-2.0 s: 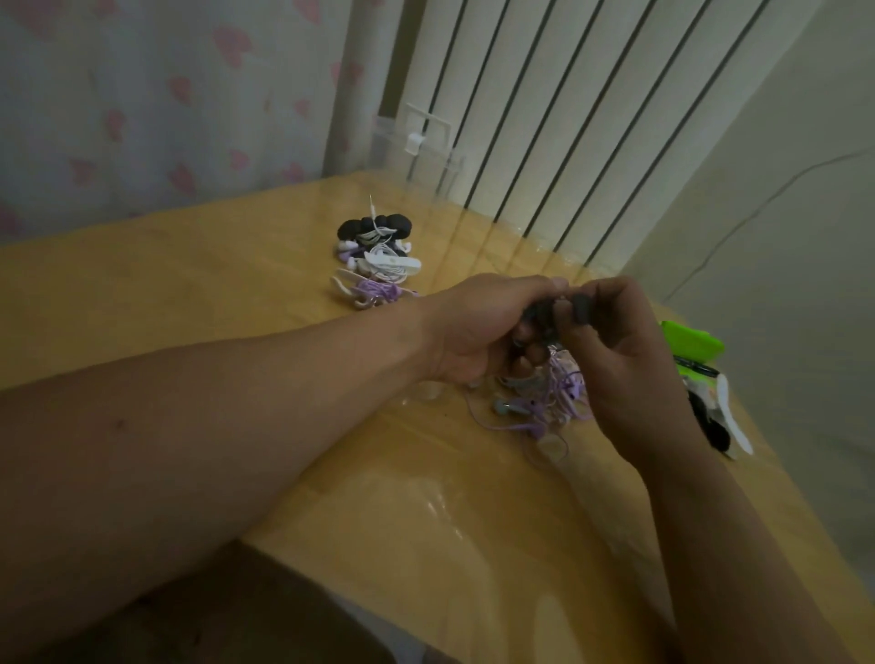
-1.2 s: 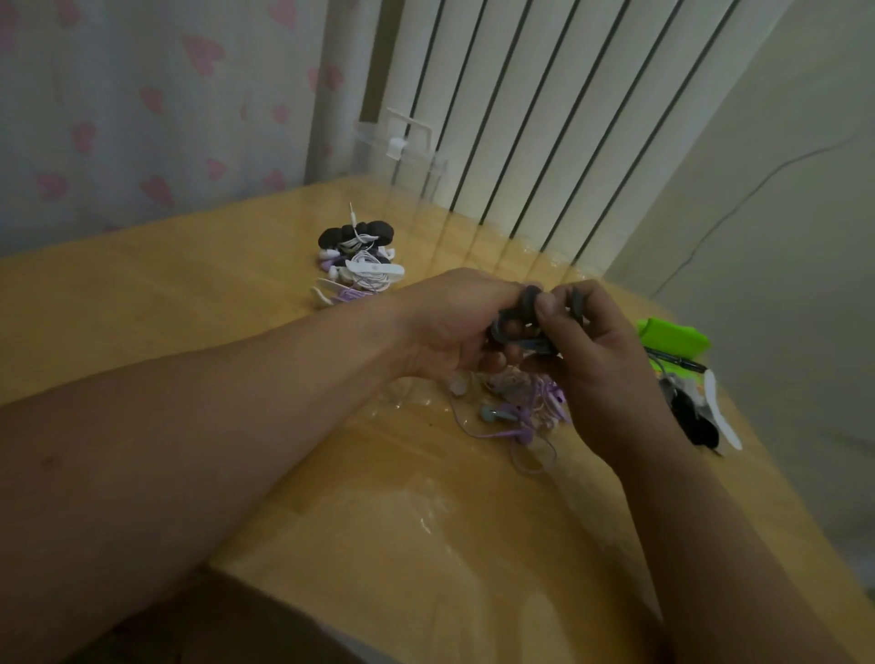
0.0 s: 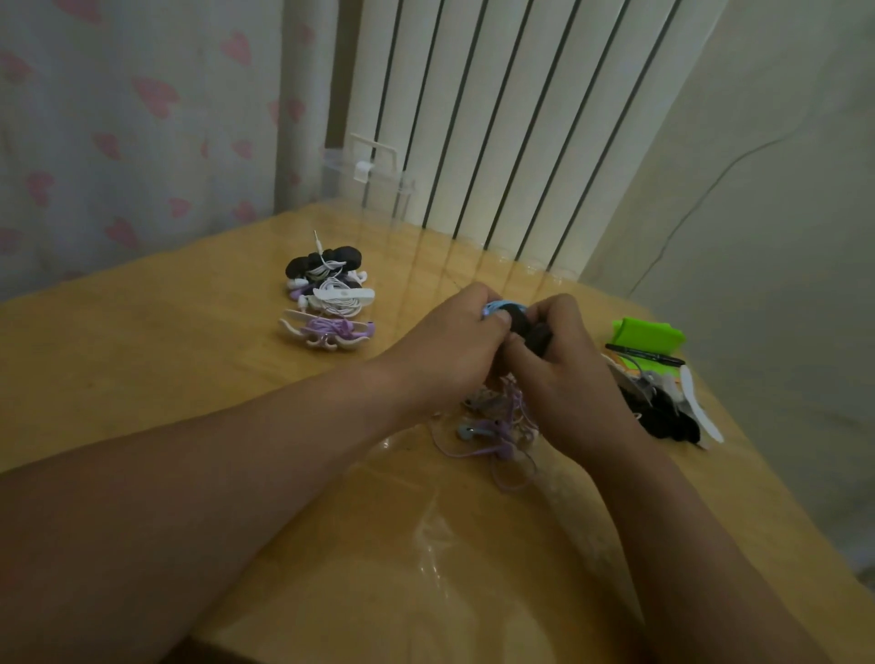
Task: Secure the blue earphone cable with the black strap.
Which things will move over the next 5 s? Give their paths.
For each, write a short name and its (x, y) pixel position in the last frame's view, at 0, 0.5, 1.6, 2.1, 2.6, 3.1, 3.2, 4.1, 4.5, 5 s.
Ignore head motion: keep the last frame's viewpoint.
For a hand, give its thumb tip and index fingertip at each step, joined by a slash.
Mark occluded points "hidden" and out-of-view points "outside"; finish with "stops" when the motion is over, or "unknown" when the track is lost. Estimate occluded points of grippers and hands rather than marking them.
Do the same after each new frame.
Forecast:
blue earphones bundled with black strap: (514, 323) (513, 323) (502, 337) (504, 330) (508, 330) (501, 308) (499, 314) (519, 328) (498, 310) (499, 307)
left hand: (499, 311)/(514, 318) (494, 300)/(511, 309) (504, 316)/(509, 336) (501, 327)/(508, 343) (512, 327)/(505, 336) (502, 298)/(495, 311) (497, 301)/(492, 313) (516, 298)/(536, 326) (479, 283)/(509, 303) (472, 279)/(490, 294)
right hand: (502, 328)/(518, 328) (536, 303)/(541, 327) (521, 325)/(530, 339) (499, 334)/(513, 332) (512, 363)/(529, 314) (515, 312)/(493, 288) (524, 316)/(496, 291) (554, 295)/(504, 291) (521, 333)/(512, 282) (511, 329)/(523, 307)

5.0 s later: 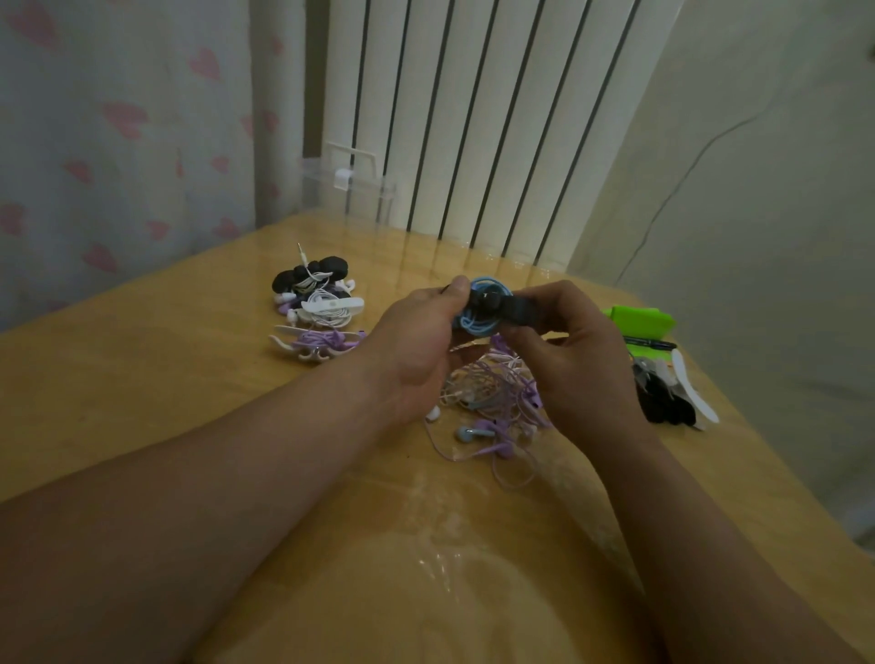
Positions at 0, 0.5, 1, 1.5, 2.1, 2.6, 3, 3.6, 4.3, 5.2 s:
blue earphones bundled with black strap: (488, 307) (483, 303) (471, 301) (500, 335) (497, 315) (492, 298) (494, 329) (494, 353) (497, 341) (314, 281)
left hand: (459, 281)/(479, 294) (478, 287)/(486, 296) (456, 284)/(460, 288) (501, 317)/(503, 327) (482, 303)/(497, 290) (487, 306)/(494, 275) (496, 330)/(517, 289) (513, 365)/(520, 364) (518, 355)/(526, 303) (319, 291)/(326, 264)
right hand: (502, 328)/(512, 304) (517, 323)/(529, 313) (485, 335)/(494, 338) (526, 313)/(530, 320) (528, 324)/(531, 341) (501, 330)/(500, 326) (511, 336)/(511, 328) (518, 346)/(511, 340) (517, 332)/(521, 334) (606, 300)/(573, 316)

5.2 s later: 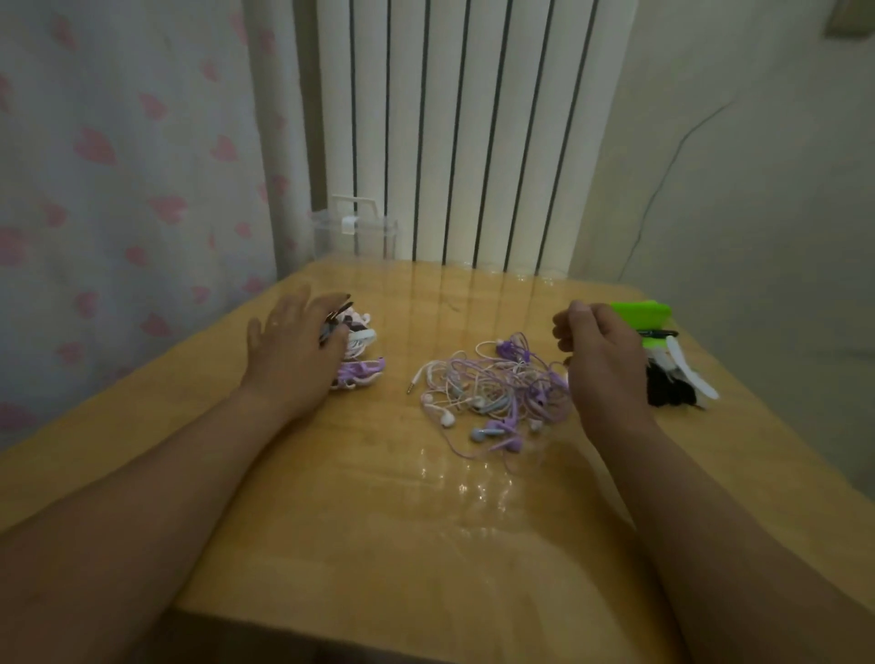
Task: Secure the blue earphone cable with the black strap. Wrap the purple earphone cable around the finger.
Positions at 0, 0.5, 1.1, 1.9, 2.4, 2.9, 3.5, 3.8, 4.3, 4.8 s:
blue earphones bundled with black strap: (332, 320) (314, 351) stops
purple earphones: (526, 394) (526, 394) (525, 355) (573, 315) (594, 317) (638, 319) (493, 238) (509, 170) (464, 264) (458, 267)
tangled pile of pastel earphones: (487, 392) (487, 392) (516, 364) (525, 372) (525, 372) (525, 372) (525, 372) (503, 367) (498, 394) (498, 394)
left hand: (337, 329)/(341, 305) (501, 377)/(531, 345) (496, 330)/(515, 325) (466, 327)/(475, 301) (501, 336)/(494, 351) (483, 307)/(483, 267) (498, 222)/(515, 245) (507, 154)/(534, 178) (464, 236)/(486, 257) (461, 243)/(492, 258)
right hand: (582, 302)/(556, 320) (549, 316)/(536, 321) (539, 332)/(518, 319) (592, 292)/(580, 280) (618, 291)/(608, 279) (642, 270)/(643, 265) (553, 308)/(503, 322) (487, 339)/(471, 325) (550, 314)/(543, 313) (531, 332)/(525, 366)

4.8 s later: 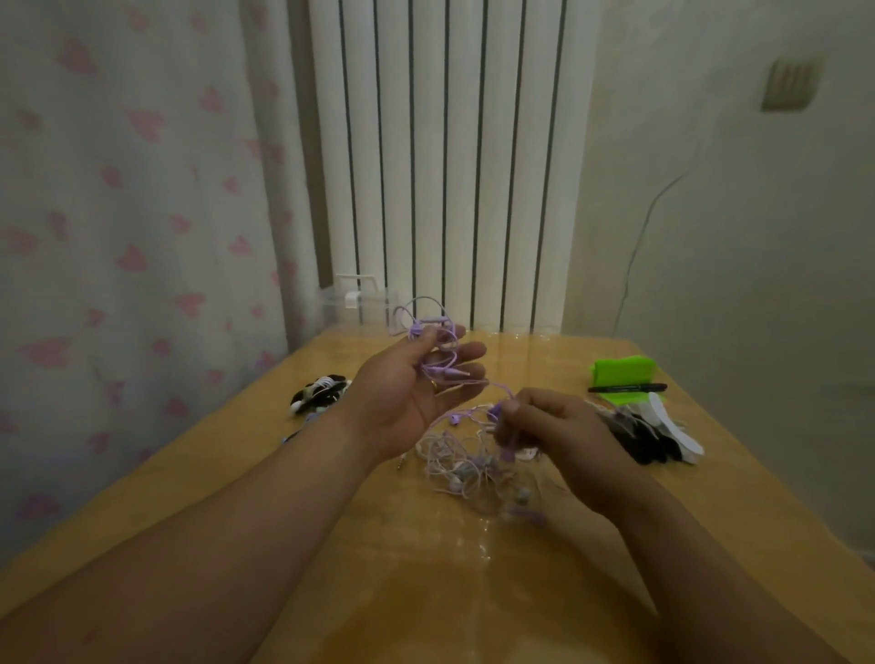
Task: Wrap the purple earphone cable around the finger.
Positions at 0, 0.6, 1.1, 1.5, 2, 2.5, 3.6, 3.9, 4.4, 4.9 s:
purple earphones: (435, 349) (454, 380) (448, 389) (454, 392) (449, 380) (421, 380) (449, 465) (447, 427) (560, 416) (500, 408)
left hand: (436, 329)/(466, 338) (453, 366)/(487, 371) (443, 370)/(461, 377) (446, 368)/(466, 374) (445, 365)/(467, 366) (432, 364)/(447, 371) (488, 441)/(490, 457) (465, 393)/(472, 409) (475, 392)/(466, 409) (501, 408)/(503, 392)
right hand: (504, 405)/(501, 436) (466, 407)/(465, 419) (503, 397)/(499, 417) (510, 405)/(502, 419) (504, 403)/(498, 421) (520, 393)/(501, 407) (578, 345)/(570, 358) (487, 405)/(496, 441) (572, 349)/(567, 379) (508, 380)/(478, 382)

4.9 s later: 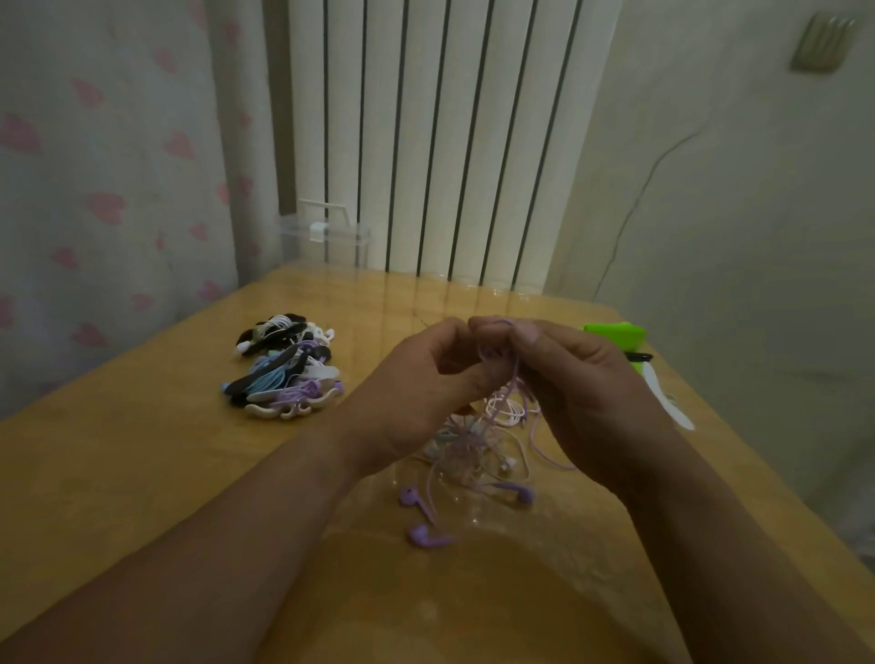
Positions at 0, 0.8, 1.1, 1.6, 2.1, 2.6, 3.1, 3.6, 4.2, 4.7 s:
purple earphones: (502, 367) (471, 362) (489, 344) (470, 351) (508, 339) (495, 388) (486, 343) (473, 322) (493, 356) (474, 364)
left hand: (503, 366)/(503, 348) (446, 327)/(452, 351) (461, 318)/(476, 329) (441, 321)/(437, 359) (456, 317)/(422, 384) (494, 379)/(490, 397) (431, 306)/(432, 338) (402, 288)/(421, 300) (427, 303)/(445, 318) (410, 294)/(373, 326)
right hand: (520, 333)/(479, 333) (530, 332)/(534, 340) (500, 360)/(498, 375) (527, 357)/(537, 386) (577, 314)/(575, 331) (536, 320)/(527, 343) (611, 306)/(626, 342) (535, 332)/(543, 367) (602, 309)/(622, 347) (603, 303)/(627, 343)

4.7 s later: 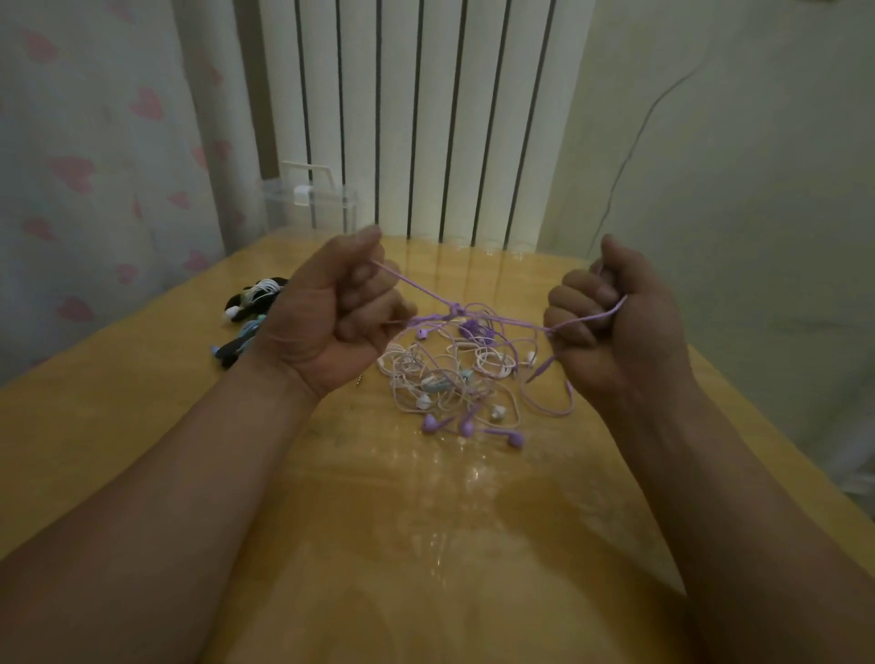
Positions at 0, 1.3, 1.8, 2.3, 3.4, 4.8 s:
purple earphones: (458, 311) (468, 286) (468, 305) (483, 304) (483, 318) (456, 318)
left hand: (387, 238)/(354, 276) (428, 276)/(444, 312) (395, 271)/(390, 306) (497, 327)/(470, 314) (474, 323)/(476, 337) (427, 297)/(422, 305)
right hand: (589, 245)/(612, 283) (501, 298)/(502, 318) (508, 299)/(492, 321) (504, 297)/(506, 316) (482, 297)/(472, 310) (471, 324)/(480, 341)

